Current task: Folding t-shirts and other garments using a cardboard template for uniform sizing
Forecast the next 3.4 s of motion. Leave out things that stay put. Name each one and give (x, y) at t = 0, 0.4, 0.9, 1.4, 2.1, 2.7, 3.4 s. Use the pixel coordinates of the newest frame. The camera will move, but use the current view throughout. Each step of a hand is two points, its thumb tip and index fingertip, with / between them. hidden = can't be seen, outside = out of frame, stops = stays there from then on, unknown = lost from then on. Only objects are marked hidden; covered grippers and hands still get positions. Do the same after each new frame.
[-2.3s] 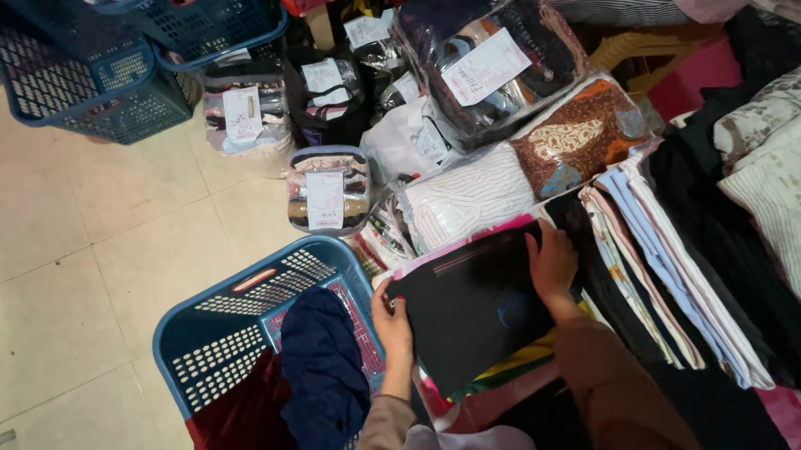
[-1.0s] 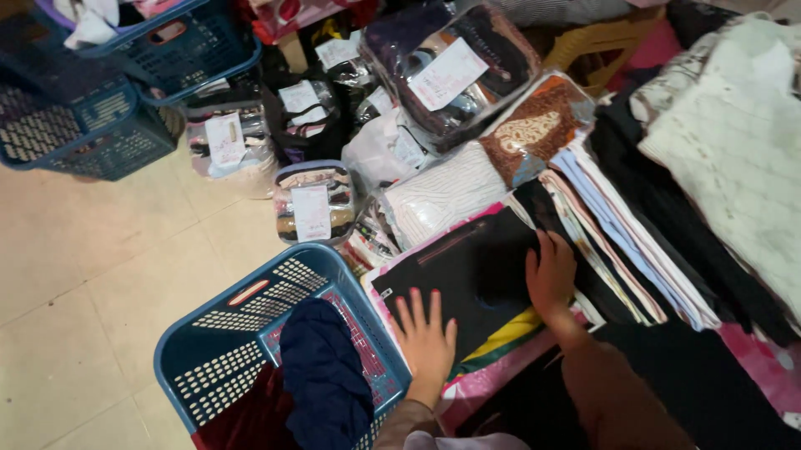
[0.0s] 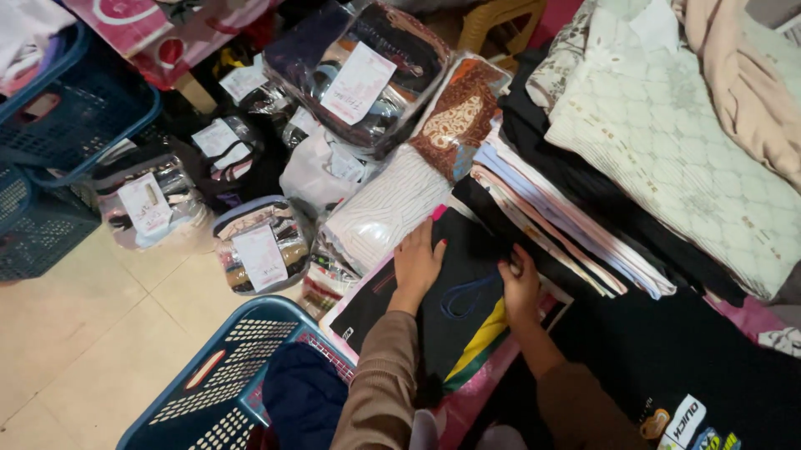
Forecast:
navy blue garment: (304, 397) (304, 397) (304, 397) (304, 397) (316, 425) outside outside
left hand: (443, 243)/(428, 217) (408, 363)/(377, 334) outside/(350, 442) outside outside outside outside
right hand: (503, 262)/(519, 246) (540, 339)/(548, 320) (578, 428)/(580, 403) outside outside outside outside

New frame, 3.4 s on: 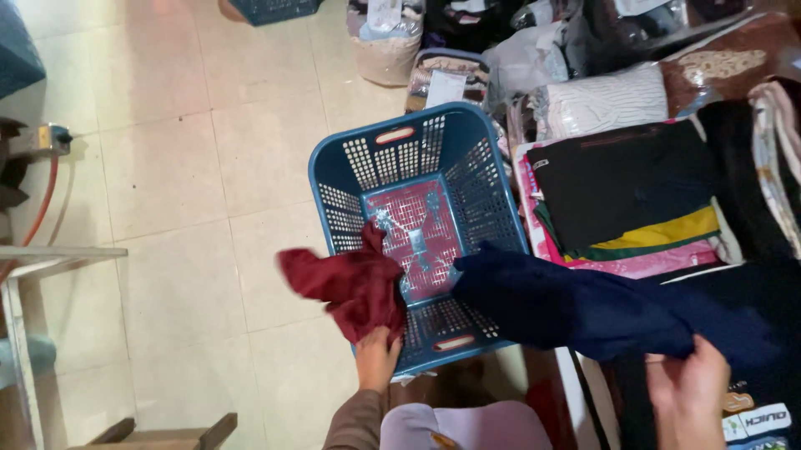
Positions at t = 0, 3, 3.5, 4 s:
navy blue garment: (588, 306) (430, 284) stops
dark red garment: (353, 285) (499, 377) hidden hidden

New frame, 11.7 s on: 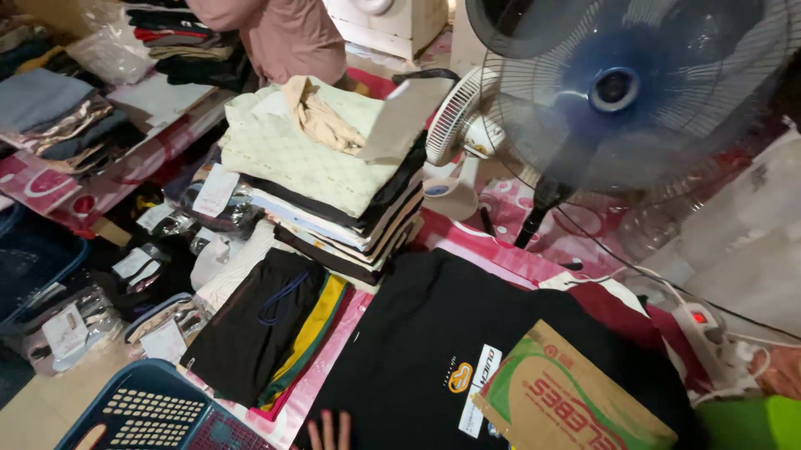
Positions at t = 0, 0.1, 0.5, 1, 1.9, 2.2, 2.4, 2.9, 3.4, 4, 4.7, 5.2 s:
printed cardboard template: (569, 402) (569, 402) (569, 402) (569, 402) (569, 402) (569, 402) (569, 402) (569, 402) (555, 418) (585, 445) outside outside

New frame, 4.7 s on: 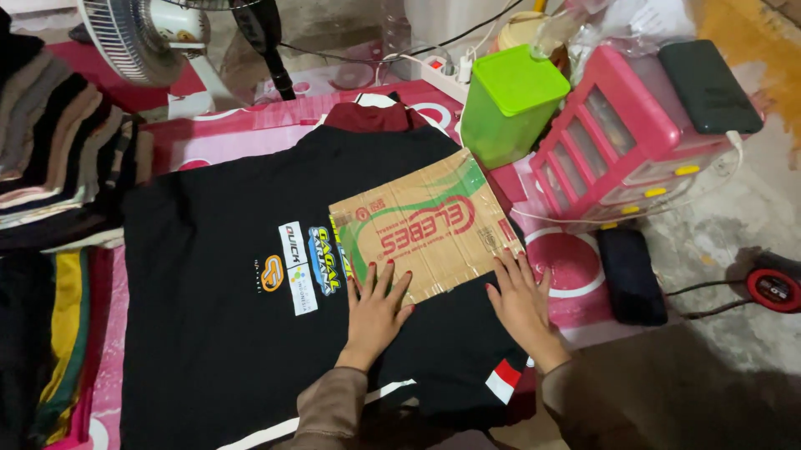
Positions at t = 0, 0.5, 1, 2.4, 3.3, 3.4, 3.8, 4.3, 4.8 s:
left hand: (413, 310)/(411, 274) (413, 309)/(412, 277) (414, 307)/(413, 276) (412, 315)/(402, 278) (403, 314)/(377, 281) (403, 314)/(376, 281) (395, 316)/(371, 280) (372, 327)/(356, 298) (375, 320)/(358, 293)
right hand: (489, 287)/(495, 263) (488, 285)/(496, 262) (491, 286)/(497, 263) (438, 244)/(436, 217) stops

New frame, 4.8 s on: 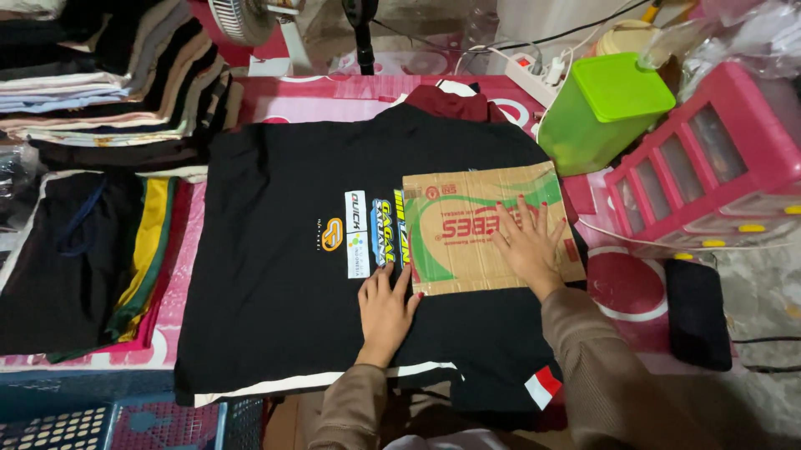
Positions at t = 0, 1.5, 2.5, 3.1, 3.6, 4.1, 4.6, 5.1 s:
printed cardboard template: (491, 229) (550, 254) stops
black t-shirt with logos: (372, 252) (363, 250) (371, 265) (366, 267) (369, 278) (381, 294) stops
left hand: (422, 295)/(410, 266) (406, 132)/(403, 131) (441, 296)/(434, 291) (494, 285)/(489, 284) (420, 274)/(424, 266) (389, 253)/(404, 223) (302, 186)/(305, 182) (334, 252)/(322, 224)
right hand: (495, 232)/(499, 207) (488, 236)/(492, 207) (501, 235)/(512, 202) (500, 240)/(507, 209) (509, 249)/(542, 216) (543, 251)/(556, 229) (514, 265)/(526, 244) (528, 242)/(545, 215)

